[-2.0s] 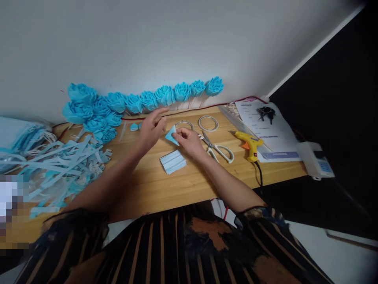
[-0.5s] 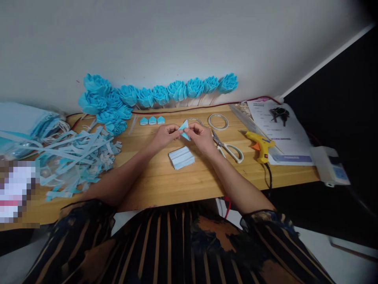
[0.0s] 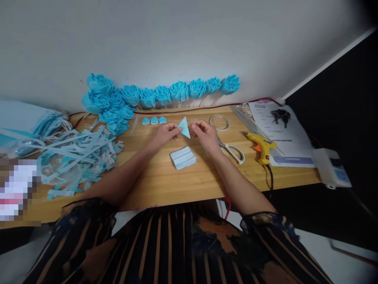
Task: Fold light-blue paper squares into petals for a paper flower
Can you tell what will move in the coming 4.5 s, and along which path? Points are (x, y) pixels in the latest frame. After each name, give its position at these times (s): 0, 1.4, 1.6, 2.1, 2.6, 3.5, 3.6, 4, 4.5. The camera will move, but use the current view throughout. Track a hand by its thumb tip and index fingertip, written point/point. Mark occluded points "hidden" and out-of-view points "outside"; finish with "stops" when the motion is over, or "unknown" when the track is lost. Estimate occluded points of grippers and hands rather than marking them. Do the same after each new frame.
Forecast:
right hand: (191, 125)/(190, 126) (185, 130)/(188, 132) (185, 130)/(189, 132) (185, 131)/(185, 124) (183, 132)/(183, 130) (186, 131)/(184, 132) (187, 131)/(184, 132) (188, 129)/(184, 128) (185, 130)/(188, 131)

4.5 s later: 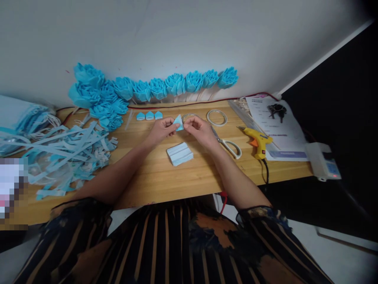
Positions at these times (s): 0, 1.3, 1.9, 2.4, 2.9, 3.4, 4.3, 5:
left hand: (182, 125)/(176, 128) (183, 124)/(176, 128) (182, 127)/(177, 129) (182, 127)/(177, 132) (184, 128)/(178, 131) (185, 132)/(178, 135) (185, 127)/(178, 132) (182, 127)/(177, 130)

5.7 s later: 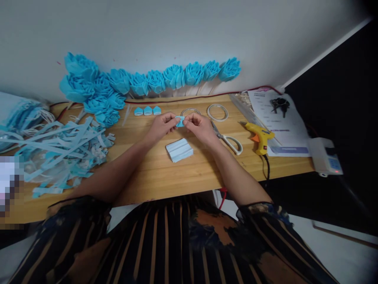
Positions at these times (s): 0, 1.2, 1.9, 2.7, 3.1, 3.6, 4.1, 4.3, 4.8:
light-blue folded paper petal: (180, 121) (179, 122) (175, 118) (174, 119) (182, 125) (173, 138) stops
left hand: (180, 119)/(177, 123) (183, 123)/(177, 124) (176, 118)/(173, 122) (178, 119)/(173, 122) (184, 127)/(179, 131) (176, 139)/(172, 141) stops
right hand: (182, 121)/(185, 124) (182, 119)/(187, 123) (219, 129)/(216, 126) (219, 127)/(217, 128) (208, 117)/(204, 119) (182, 132)/(178, 133) (180, 136)/(175, 137) stops

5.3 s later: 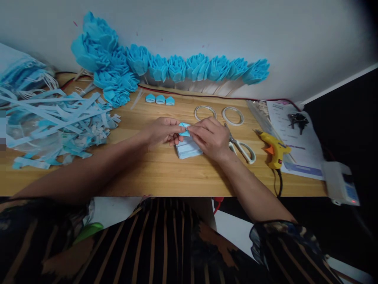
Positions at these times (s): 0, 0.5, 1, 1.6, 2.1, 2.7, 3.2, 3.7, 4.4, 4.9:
light-blue folded paper petal: (185, 129) (183, 128) (186, 132) (187, 132) (190, 126) (191, 123) stops
right hand: (191, 131)/(185, 131) (192, 133)/(184, 128) (189, 134)/(183, 120) (190, 131)/(184, 119) (193, 127)/(188, 112) (191, 127)/(187, 114) (232, 108)/(227, 102) (223, 127)/(220, 126) (225, 125)/(220, 126) (227, 121)/(223, 123)

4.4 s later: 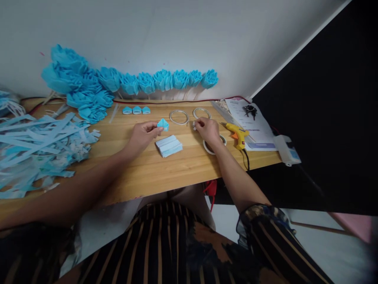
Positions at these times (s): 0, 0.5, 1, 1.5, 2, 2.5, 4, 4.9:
right hand: (197, 123)/(194, 125) (197, 119)/(195, 121) (177, 119)/(172, 119) (175, 129)/(170, 129) (174, 127)/(170, 126) (173, 128)/(169, 129) (172, 129)/(166, 129) (169, 128)/(164, 115)

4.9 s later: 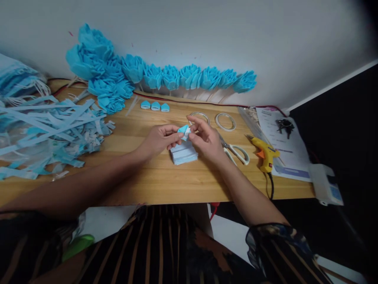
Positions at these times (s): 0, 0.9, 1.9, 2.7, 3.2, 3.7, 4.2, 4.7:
left hand: (186, 135)/(182, 138) (186, 138)/(180, 140) (183, 133)/(179, 136) (184, 135)/(178, 138) (183, 135)/(178, 138) (181, 130)/(177, 133) (186, 137)/(177, 139) (184, 134)/(175, 138)
right hand: (187, 134)/(185, 118) (189, 131)/(188, 117) (185, 136)/(183, 118) (189, 132)/(185, 118) (192, 129)/(188, 117) (193, 127)/(188, 118) (189, 130)/(186, 119) (195, 128)/(189, 118)

